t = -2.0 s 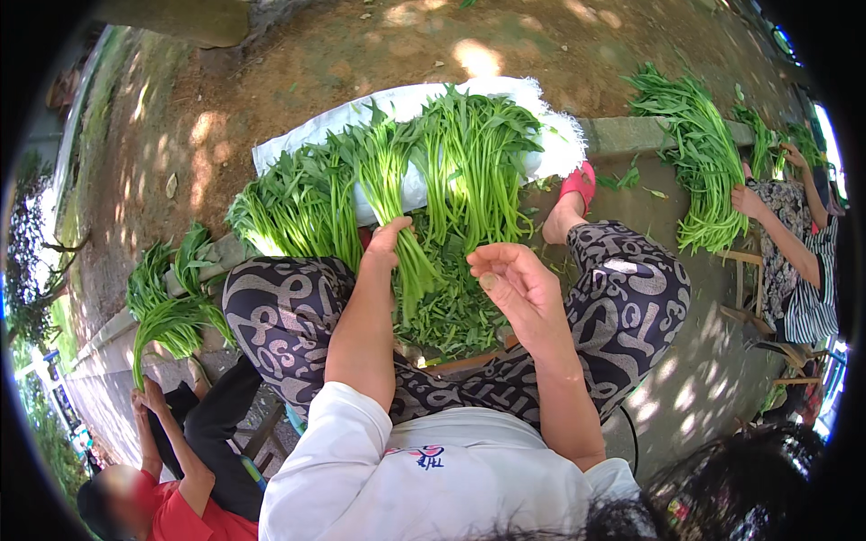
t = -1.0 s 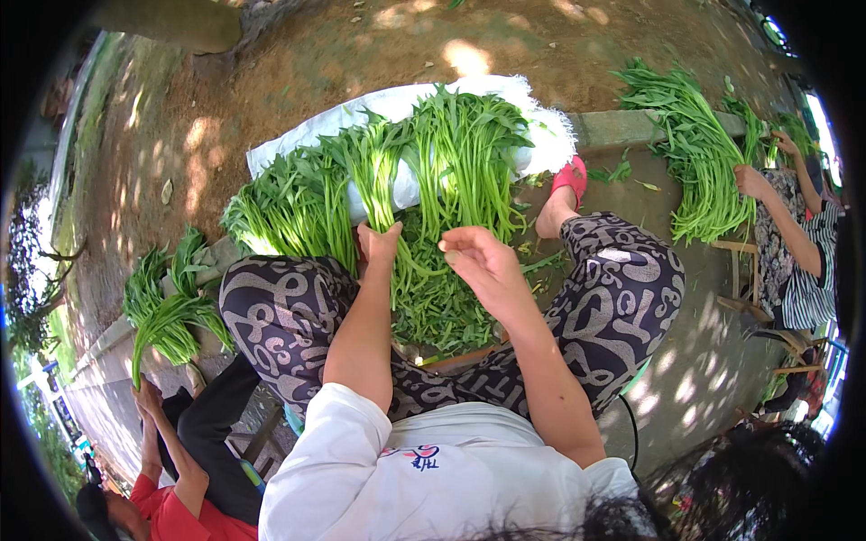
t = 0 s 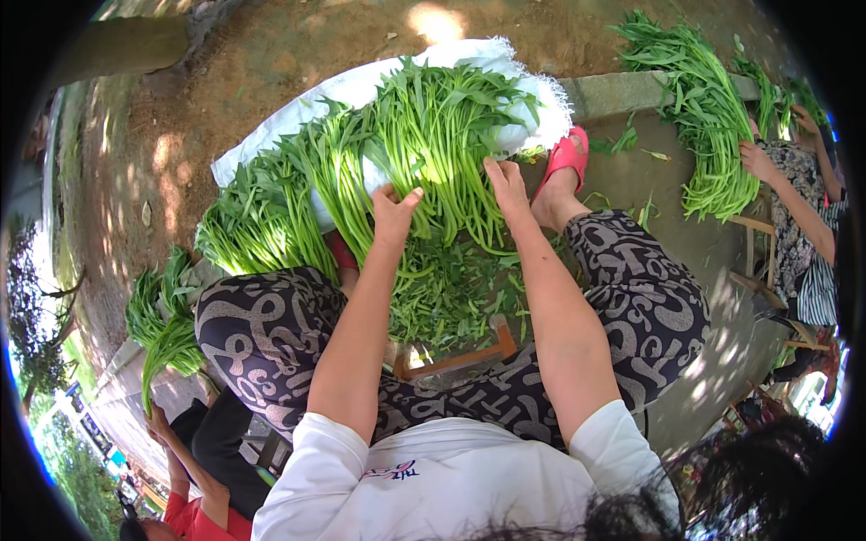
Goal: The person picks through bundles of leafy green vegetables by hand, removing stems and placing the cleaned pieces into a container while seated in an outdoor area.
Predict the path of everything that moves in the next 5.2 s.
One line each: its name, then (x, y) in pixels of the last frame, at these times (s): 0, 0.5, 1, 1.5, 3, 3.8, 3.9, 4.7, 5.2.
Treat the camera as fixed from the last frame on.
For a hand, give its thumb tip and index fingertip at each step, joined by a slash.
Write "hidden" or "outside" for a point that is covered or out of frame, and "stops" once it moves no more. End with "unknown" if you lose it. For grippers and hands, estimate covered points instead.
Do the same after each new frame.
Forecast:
medium bunch of water spinach: hidden hidden hidden hidden hidden (438, 166) (430, 163) (284, 240) (356, 294)
large bunch of water spinach: (441, 146) (444, 144) (476, 120) (470, 140) (473, 139) (494, 132) (494, 130) (492, 127) (507, 156)
left hand: (422, 188)/(396, 185) (437, 177)/(422, 176) (474, 154)/(467, 129) (459, 171)/(455, 153) (465, 156)/(457, 161) (460, 155)/(457, 148) (454, 149)/(451, 141) (301, 238)/(303, 198) (408, 330)/(404, 305)
right hand: (486, 160)/(498, 164) (471, 161)/(479, 169) (491, 152)/(494, 132) (489, 157)/(497, 135) (474, 163)/(533, 139) (479, 157)/(534, 138) (481, 155)/(533, 138) (492, 162)/(529, 134) (381, 303)/(377, 296)

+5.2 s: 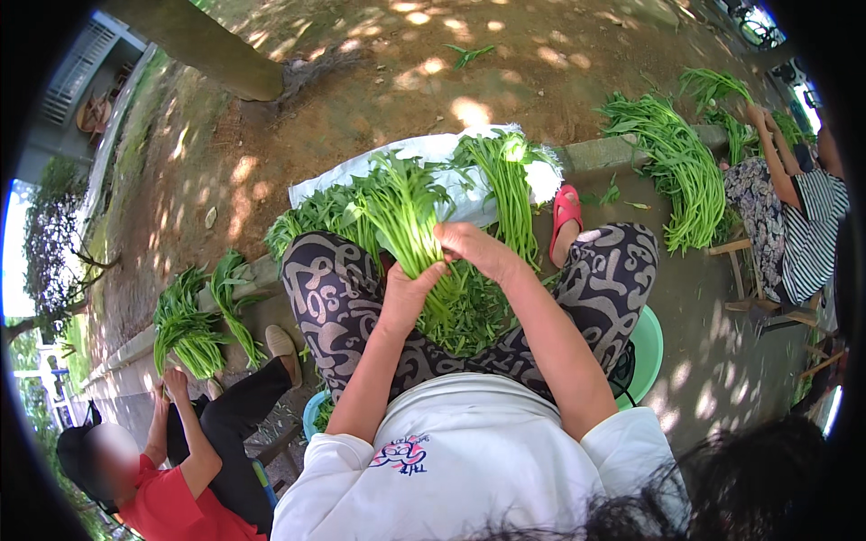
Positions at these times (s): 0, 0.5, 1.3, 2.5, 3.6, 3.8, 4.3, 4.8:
medium bunch of water spinach: (413, 237) (434, 234) (400, 262) (403, 267) (401, 271) (404, 269) (411, 268) (415, 269)
left hand: (443, 265)/(441, 253) (441, 291)/(439, 265) (408, 268)/(410, 256) (416, 270)/(417, 258) (408, 267)/(410, 263) (412, 267)/(418, 264) (420, 272)/(425, 263) (420, 270)/(419, 258)
right hand: (430, 233)/(424, 250) (442, 265)/(431, 250) (433, 278)/(431, 268) (429, 267)/(433, 254) (517, 188)/(514, 186) (456, 230)/(454, 229) (435, 264)/(438, 265) (436, 264)/(434, 261)

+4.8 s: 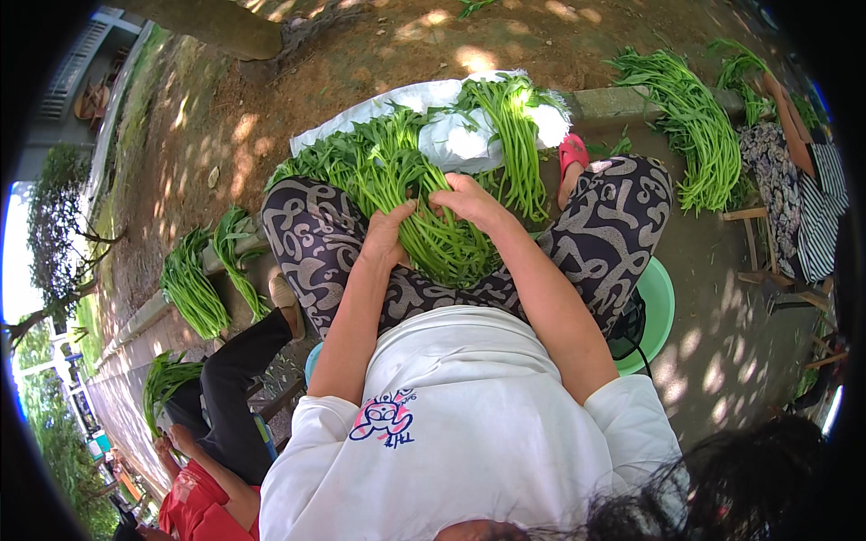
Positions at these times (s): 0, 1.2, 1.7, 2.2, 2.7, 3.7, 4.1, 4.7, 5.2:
medium bunch of water spinach: (409, 203) (407, 206) (410, 205) (406, 211) (409, 207) (415, 205) (426, 215) (422, 200) (416, 211)
right hand: (430, 197)/(430, 195) (423, 220)/(427, 196) (426, 221)/(427, 207) (497, 153)/(498, 150) (421, 219)/(422, 213) (429, 210)/(421, 200) (458, 177)/(455, 171) (422, 205)/(417, 195) (486, 147)/(493, 142)

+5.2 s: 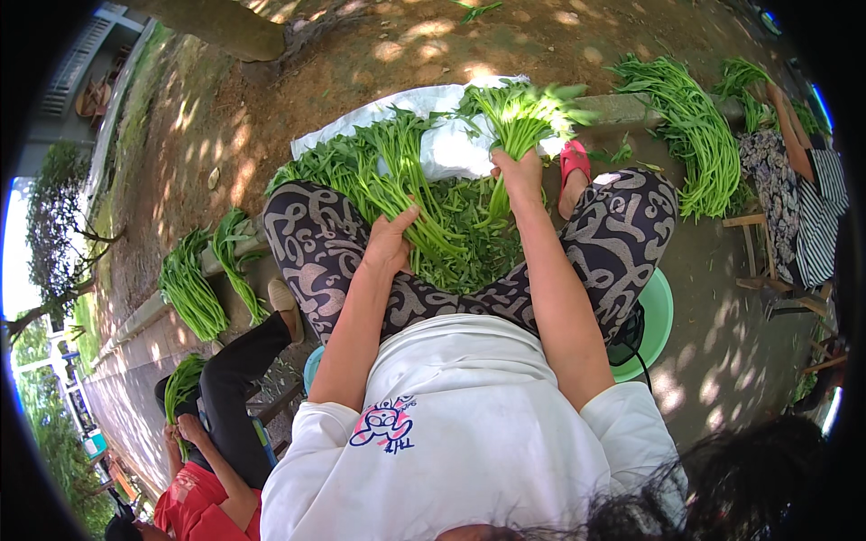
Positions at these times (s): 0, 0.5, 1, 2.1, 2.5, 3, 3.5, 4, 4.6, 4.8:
medium bunch of water spinach: (419, 216) (424, 209) (419, 224) (427, 211) (432, 208) (501, 176) (424, 202) (481, 184) (450, 186) (452, 192)
right hand: (490, 153)/(498, 149) (433, 222)/(428, 213) (505, 155)/(507, 152) (432, 219)/(425, 210) (447, 211)/(444, 207) (482, 165)/(485, 167) (426, 225)/(410, 204) (464, 173)/(465, 170) (439, 193)/(437, 190) (438, 190)/(436, 189)

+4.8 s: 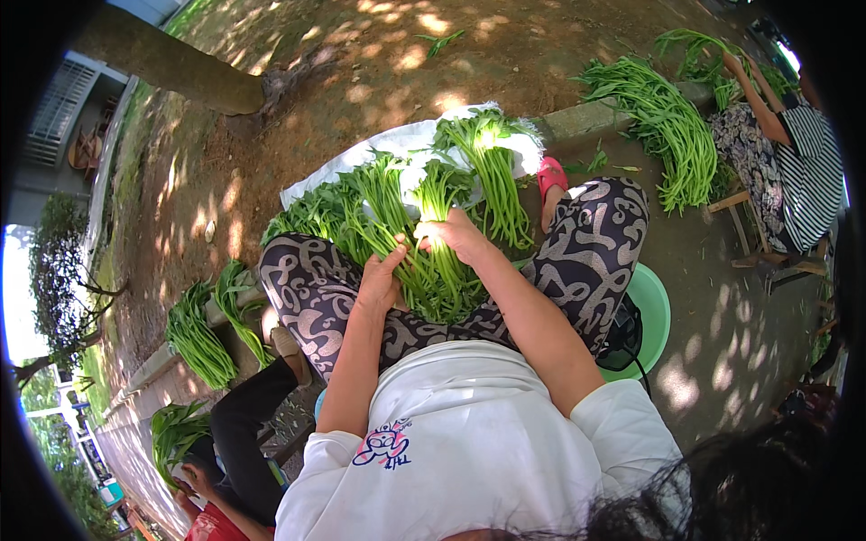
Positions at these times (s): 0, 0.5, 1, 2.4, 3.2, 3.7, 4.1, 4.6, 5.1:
medium bunch of water spinach: (433, 227) (412, 231) (487, 189) (412, 233) (438, 208) (419, 232) (418, 224) (413, 226) (424, 224)
left hand: (403, 248)/(403, 238) (411, 256)/(406, 242) (391, 251)/(381, 239) (404, 248)/(400, 245) (384, 247)/(382, 241) (388, 244)/(392, 236) (395, 247)/(394, 234) (398, 246)/(395, 241) (452, 267)/(446, 259)
right hand: (420, 227)/(418, 226) (416, 250)/(407, 236) (474, 191)/(477, 186) (411, 256)/(405, 244) (426, 223)/(422, 212) (413, 252)/(406, 237) (417, 247)/(410, 226) (414, 249)/(410, 223) (413, 232)/(405, 218)

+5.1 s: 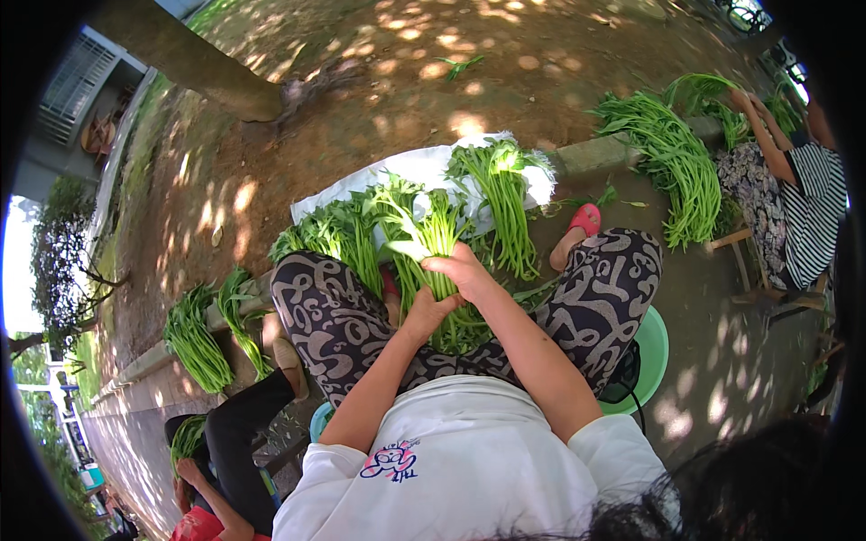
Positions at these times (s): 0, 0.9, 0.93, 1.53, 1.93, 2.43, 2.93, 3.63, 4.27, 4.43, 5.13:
medium bunch of water spinach: (438, 257) (422, 191) (426, 201) (436, 214) (441, 220) (438, 220) (440, 204) stops
large bunch of water spinach: (505, 199) (505, 199) (505, 199) (505, 199) (505, 199) (505, 199) (505, 199) (493, 200) (506, 189) (511, 173) (500, 185)
left hand: (462, 300)/(456, 291) (434, 197)/(430, 194) (436, 208)/(434, 205) (453, 242)/(451, 243) (462, 250)/(463, 251) (461, 261)/(435, 259) (474, 243)/(462, 235) (501, 215)/(484, 215) (500, 188)/(498, 187) (508, 175)/(509, 170) (498, 170)/(499, 172)
right hand: (427, 263)/(419, 249) (473, 238)/(475, 226) (472, 238)/(473, 226) (461, 247)/(462, 233) (464, 248)/(464, 236) (491, 222)/(491, 214) (503, 219)/(530, 209) (514, 196)/(509, 207) (507, 181)/(510, 177) (516, 174)/(519, 168) (512, 174)/(510, 164)

